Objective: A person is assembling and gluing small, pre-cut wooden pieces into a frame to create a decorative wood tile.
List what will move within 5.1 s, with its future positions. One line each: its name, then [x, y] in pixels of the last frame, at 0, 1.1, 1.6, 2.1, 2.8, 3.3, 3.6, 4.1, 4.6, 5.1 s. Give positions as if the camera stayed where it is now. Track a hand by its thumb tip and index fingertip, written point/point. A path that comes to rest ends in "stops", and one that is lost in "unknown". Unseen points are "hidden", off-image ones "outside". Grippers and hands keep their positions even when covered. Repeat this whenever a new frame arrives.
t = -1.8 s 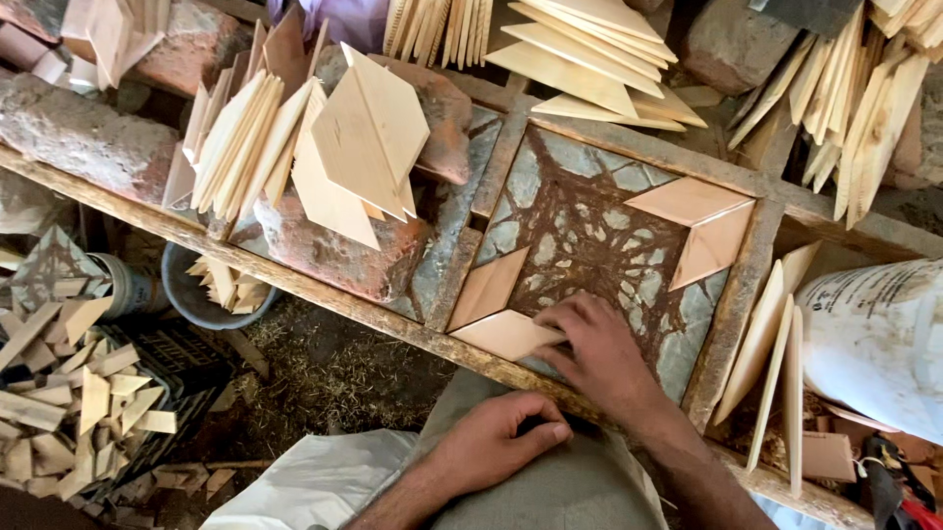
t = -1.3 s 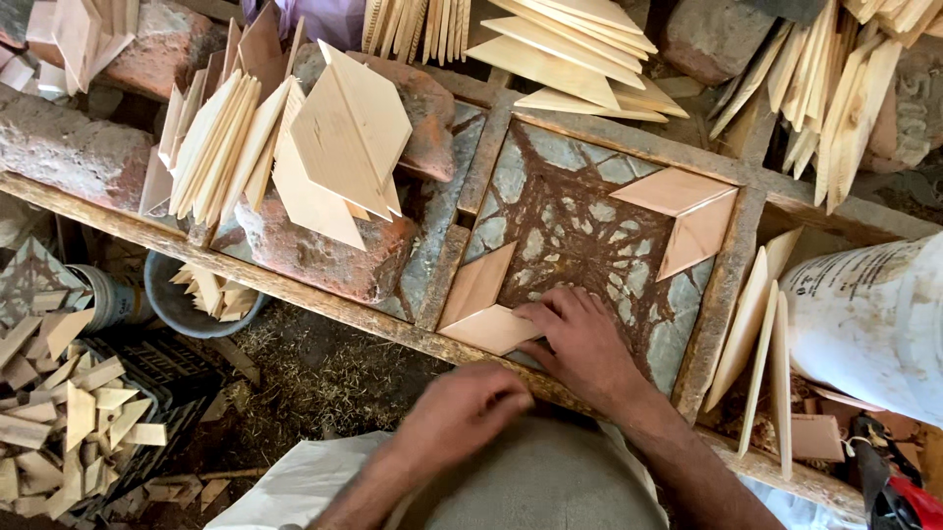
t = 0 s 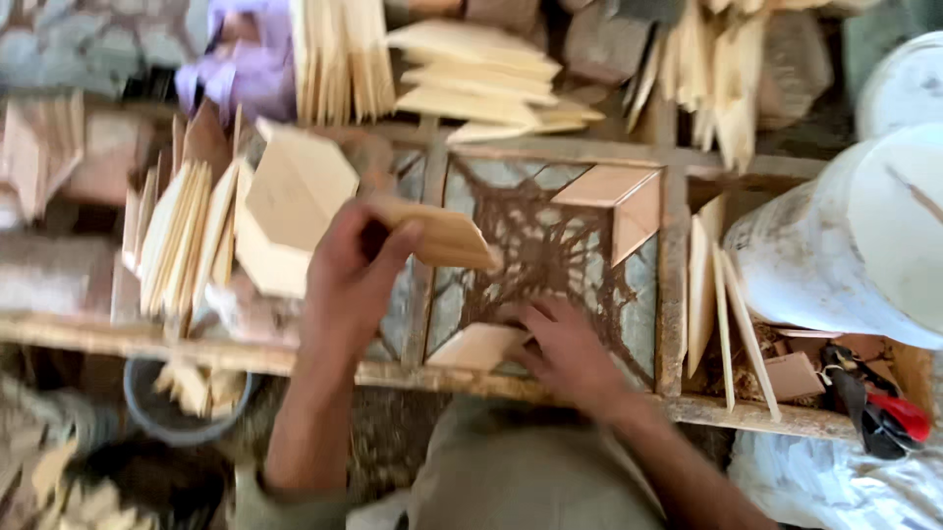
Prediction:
tan wooden diamond piece: [430, 234] [785, 501] [795, 478] [774, 475] [785, 451] [784, 445] [764, 484] [724, 506] [711, 497] [698, 500]
small red and black hand plane: [877, 409] [872, 410] [872, 515] [846, 525] [863, 416] [882, 395] [895, 411] stops
left hand: [422, 236]/[407, 229] [788, 497]/[808, 529] [801, 468]/[830, 492] [766, 502]/[826, 502] [775, 448]/[799, 479] [778, 456]/[806, 487] [777, 492]/[805, 527] [706, 529]/[719, 497] [675, 517]/[692, 487] [654, 516]/[680, 496]
right hand: [505, 347]/[506, 322] [866, 432]/[896, 416] outside outside/[851, 528] [832, 451]/[869, 439] [860, 407]/[896, 395] [825, 495]/[819, 458] outside/[835, 495] outside/[828, 494] [823, 526]/[823, 484]

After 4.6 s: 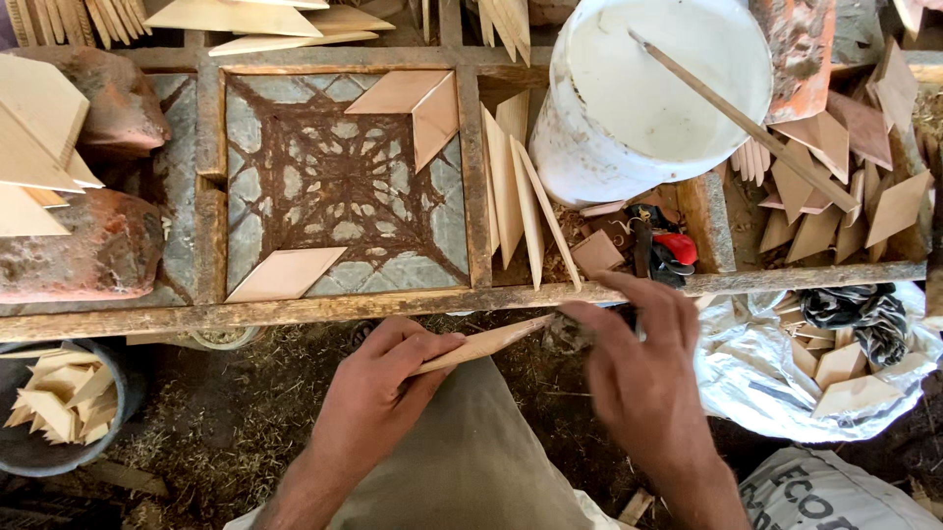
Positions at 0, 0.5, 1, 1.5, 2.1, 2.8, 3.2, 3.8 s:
tan wooden diamond piece: [483, 343] [470, 348] [460, 344] [430, 354] [398, 342] [411, 308] [418, 316] [425, 311]
long wooden glue stick: [744, 121] [744, 121] [744, 121] [744, 121] [834, 199] [715, 241] [529, 334] [567, 310]
left hand: [445, 367]/[459, 335] [421, 369]/[441, 343] [430, 368]/[434, 348] [387, 337]/[392, 342] [383, 338]/[386, 308] [386, 313]/[400, 274] [383, 328]/[412, 277] [383, 326]/[415, 268]
right hand: [602, 339]/[564, 306] [592, 351]/[586, 311] [583, 325]/[612, 265] [602, 334]/[605, 364] [928, 246]/[891, 250] [766, 298]/[754, 324] [611, 336]/[594, 348] [653, 350]/[631, 349]

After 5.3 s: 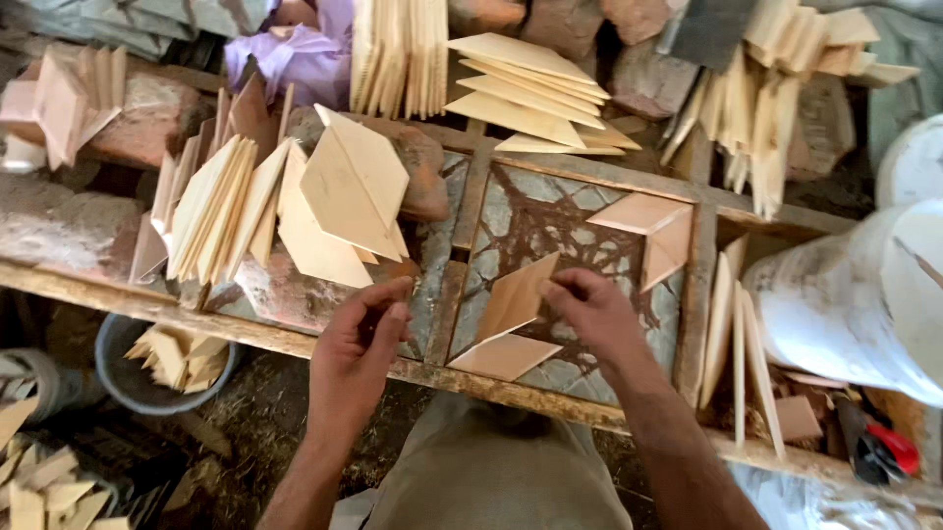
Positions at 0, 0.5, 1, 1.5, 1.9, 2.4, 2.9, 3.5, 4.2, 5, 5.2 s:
tan wooden diamond piece: [516, 297] [485, 310] [489, 305] [491, 303] [485, 312] stops
long pale wooden trapezoid piece: [765, 371] [765, 371] [765, 371] [765, 371] [765, 371] [765, 371] [765, 371] [765, 371] [765, 371] [652, 359] [651, 351]
wide pale wooden trapezoid piece: [342, 194] [342, 194] [342, 194] [342, 194] [342, 194] [342, 194] [342, 194] [319, 188] [338, 198] stops
left hand: [397, 315]/[405, 287] [444, 331]/[445, 309] [451, 334]/[493, 303] [483, 319]/[500, 308] [493, 344]/[509, 322] [490, 389]/[507, 355] [378, 208]/[337, 201] [298, 186]/[279, 185] [548, 233]/[537, 224] [649, 357]/[646, 351] [648, 365]/[638, 355]
right hand: [540, 289]/[543, 288] [502, 299]/[514, 315] [533, 364]/[525, 338] [532, 357]/[525, 339] [529, 360]/[531, 338] [659, 385]/[648, 381] [740, 394]/[730, 356] [740, 399]/[719, 376] [753, 402]/[766, 379] [751, 393]/[759, 362] [661, 414]/[691, 369]

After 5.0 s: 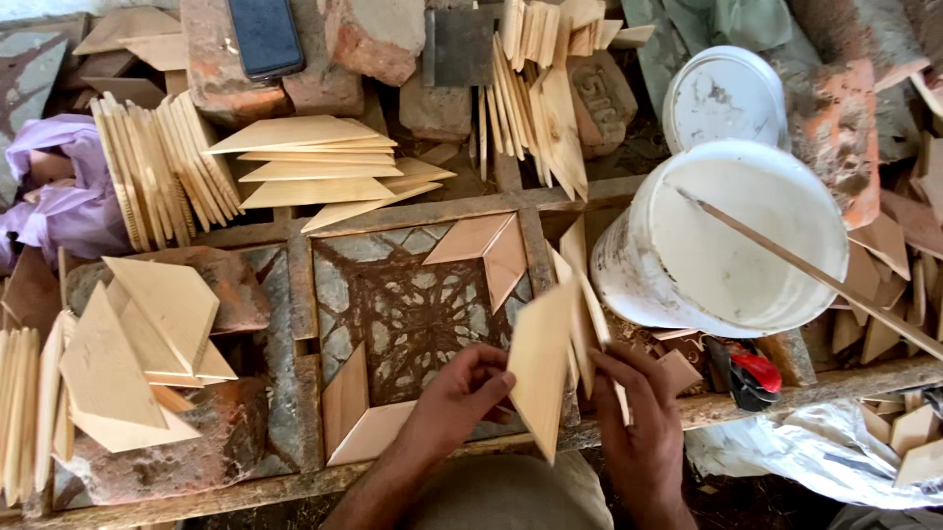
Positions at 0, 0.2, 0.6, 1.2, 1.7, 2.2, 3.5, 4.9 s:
small red and black hand plane: [746, 374] [746, 374] [746, 374] [746, 374] [746, 374] [746, 374] [735, 362] [716, 496]
long pale wooden trapezoid piece: [539, 365] [537, 358] [527, 348] [523, 342] [525, 341] [524, 340] [658, 465] [672, 466]
left hand: [512, 379]/[513, 371] [518, 384]/[511, 376] [511, 384]/[508, 377] [505, 385]/[502, 349] [502, 376]/[498, 343] [507, 367]/[495, 340] [676, 514]/[659, 476] [702, 529]/[692, 503]
right hand: [596, 388]/[591, 357] [537, 434]/[549, 378] [536, 424]/[541, 373] [534, 412]/[541, 369] [593, 397]/[585, 375] [566, 406]/[559, 382] [737, 384]/[753, 358] [733, 516]/[725, 489]

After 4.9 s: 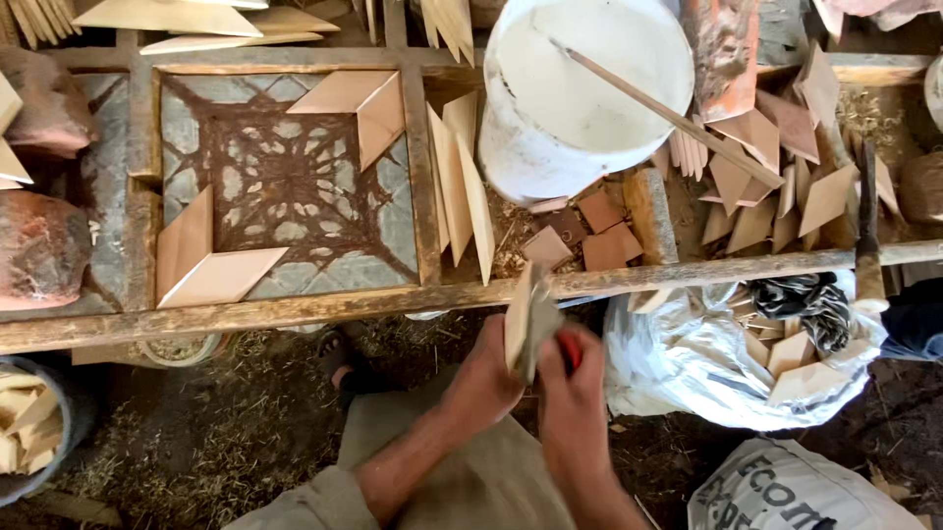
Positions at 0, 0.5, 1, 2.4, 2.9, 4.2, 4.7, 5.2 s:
small red and black hand plane: [551, 336] [612, 243] stops
long wooden glue stick: [666, 113] [666, 113] [666, 113] [669, 111] [726, 157] [544, 164] [477, 212] [483, 218]
long pale wooden trapezoid piece: [519, 317] [484, 347] [388, 223] [385, 194] [388, 193] [338, 153] [310, 142] [316, 144]
left hand: [537, 372]/[531, 346] [453, 353]/[502, 314] [379, 236]/[357, 208] [359, 209]/[358, 211] [370, 214]/[360, 200] [316, 63]/[355, 127] [311, 23]/[350, 105] [286, 26]/[331, 89]
right hand: [555, 342]/[562, 332] [527, 323]/[527, 302] [399, 282]/[413, 241] [702, 134]/[707, 128] [753, 159]/[731, 176] [617, 191]/[609, 209] [565, 204]/[536, 214] [598, 218]/[567, 235]

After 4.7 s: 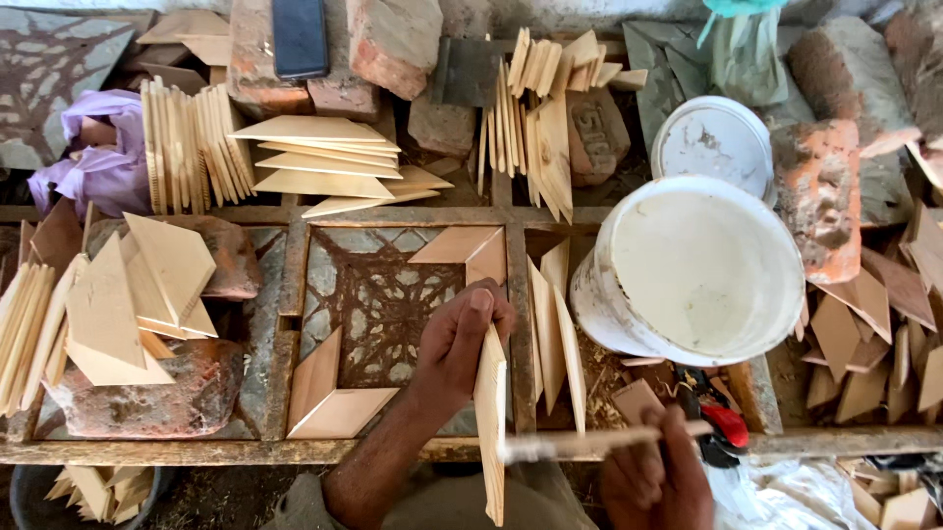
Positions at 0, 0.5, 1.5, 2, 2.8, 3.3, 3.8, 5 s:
long wooden glue stick: [604, 439] [617, 459] [755, 307] stops
long pale wooden trapezoid piece: [491, 420] [482, 395] [490, 353] stops
long pale wooden trapezoid piece: [570, 361] [570, 361] [570, 361] [570, 361] [548, 384] [414, 413] [442, 411] [446, 408]
left hand: [486, 297]/[501, 343] [456, 277]/[480, 314] [478, 368]/[448, 381] [467, 292]/[472, 273] [444, 339]/[470, 351] [369, 413]/[383, 391] [403, 414]/[403, 387] [396, 443]/[402, 411]
right hand: [676, 406]/[649, 419] [712, 429]/[681, 446] [487, 423]/[494, 377] [488, 415]/[498, 374] [580, 433]/[586, 419] [543, 441]/[535, 416] [538, 450]/[532, 425] [566, 416]/[550, 398]

